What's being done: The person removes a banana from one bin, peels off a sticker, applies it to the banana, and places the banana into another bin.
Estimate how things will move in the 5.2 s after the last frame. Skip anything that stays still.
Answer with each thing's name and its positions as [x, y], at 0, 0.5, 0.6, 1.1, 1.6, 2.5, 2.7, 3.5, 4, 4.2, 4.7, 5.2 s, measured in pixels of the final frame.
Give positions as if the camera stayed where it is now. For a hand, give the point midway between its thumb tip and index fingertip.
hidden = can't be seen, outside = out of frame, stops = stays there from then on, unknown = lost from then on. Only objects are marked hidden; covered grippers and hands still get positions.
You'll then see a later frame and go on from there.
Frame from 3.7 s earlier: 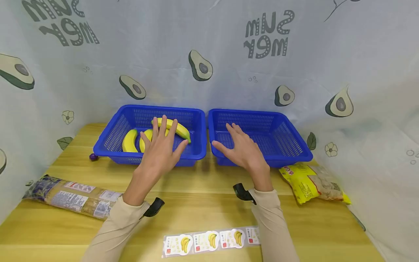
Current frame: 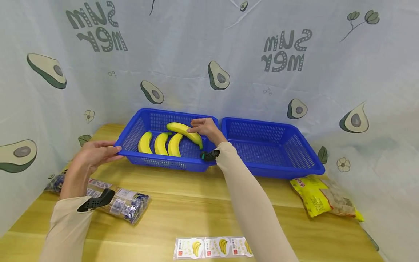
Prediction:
yellow banana: [186, 130] [188, 131] [185, 131] [181, 132] [181, 133] [178, 132] [180, 128] [200, 131] [212, 139] [215, 134] [222, 144] [227, 152]
left hand: [124, 147] [124, 146] [124, 146] [123, 146] [124, 146] [124, 147] [125, 147] [122, 147] [126, 147] [126, 148] [118, 137] [170, 142]
right hand: [196, 125] [198, 129] [198, 132] [197, 139] [197, 142] [191, 136] [195, 129] [221, 124] [228, 136] [234, 135] [245, 141] [250, 151]

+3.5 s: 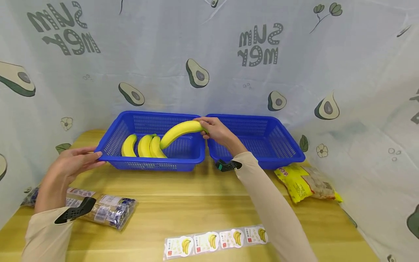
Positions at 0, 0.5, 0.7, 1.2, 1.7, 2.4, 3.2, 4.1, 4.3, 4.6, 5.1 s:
yellow banana: [182, 129] [194, 136] [196, 130] [204, 139] [208, 147] [205, 155] [210, 174] [209, 185] stops
left hand: [104, 151] [107, 152] [108, 152] [98, 142] [151, 142] [184, 162] [195, 184] [195, 197] [195, 199] [195, 200] [204, 201]
right hand: [203, 121] [211, 132] [217, 130] [227, 135] [233, 145] [230, 153] [231, 179] [229, 190] stops

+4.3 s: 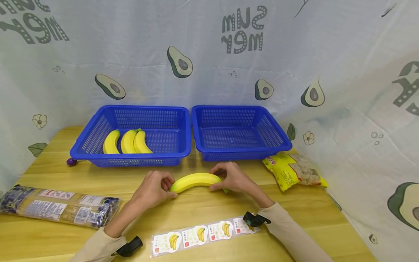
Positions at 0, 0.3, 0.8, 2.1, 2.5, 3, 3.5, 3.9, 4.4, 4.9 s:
sticker backing strip: [207, 234] [207, 234] [207, 234] [201, 229] [198, 227] [197, 228] [196, 231] [192, 228] [189, 219] [188, 211]
banana label sticker: [243, 226] [243, 226] [243, 226] [239, 225] [234, 222] [235, 221] [234, 220] [231, 216] [228, 203] [227, 195]
left hand: [182, 193] [183, 193] [192, 194] [210, 230] [205, 231] [207, 230] [208, 229] [207, 224] [204, 213] [200, 207]
right hand: [217, 183] [218, 184] [218, 184] [220, 183] [220, 184] [221, 183] [221, 178] [219, 178] [221, 195] [222, 194]

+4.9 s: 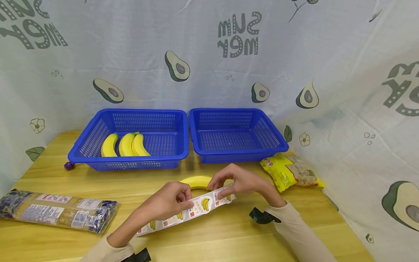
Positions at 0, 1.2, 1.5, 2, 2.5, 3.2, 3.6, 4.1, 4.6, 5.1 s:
sticker backing strip: [186, 213] [179, 210] [179, 211] [179, 209] [178, 209] [177, 220] [180, 225] stops
banana label sticker: [225, 196] [212, 201] [212, 201] [212, 201] [210, 200] [213, 199] [213, 199] [212, 198] [207, 197] [200, 181]
left hand: [198, 209] [209, 201] [209, 201] [208, 201] [205, 199] [208, 210] [211, 218] [211, 206] [205, 196] [197, 183]
right hand: [220, 196] [212, 201] [212, 201] [215, 200] [219, 198] [222, 198] [222, 196] [221, 196] [217, 192] [212, 177]

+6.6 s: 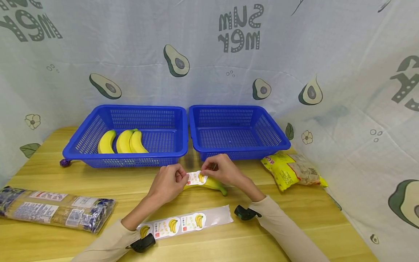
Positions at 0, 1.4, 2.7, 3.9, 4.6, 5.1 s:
yellow banana: [198, 182] [198, 180] [214, 181] [215, 129] [210, 121] [208, 124]
banana label sticker: [196, 178] [197, 179] [214, 181] [217, 126] [210, 118] [209, 121]
left hand: [193, 178] [194, 183] [197, 178] [207, 151] [205, 149] [205, 149]
right hand: [209, 174] [209, 182] [220, 179] [225, 125] [219, 116] [218, 120]

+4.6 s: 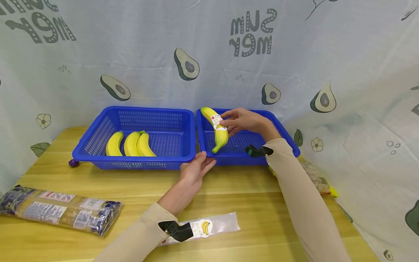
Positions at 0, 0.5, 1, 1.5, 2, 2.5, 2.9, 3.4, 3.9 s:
yellow banana: [219, 126] [217, 128] [215, 133] [215, 138] stops
banana label sticker: [219, 122] [217, 125] [215, 131] [215, 136] stops
left hand: [213, 154] [213, 154] [213, 154] [213, 154] [212, 156] [212, 155] [214, 157] [214, 165] [211, 181]
right hand: [227, 121] [226, 124] [224, 130] [224, 136] [225, 138] [225, 136] [225, 129] [222, 124] [215, 119]

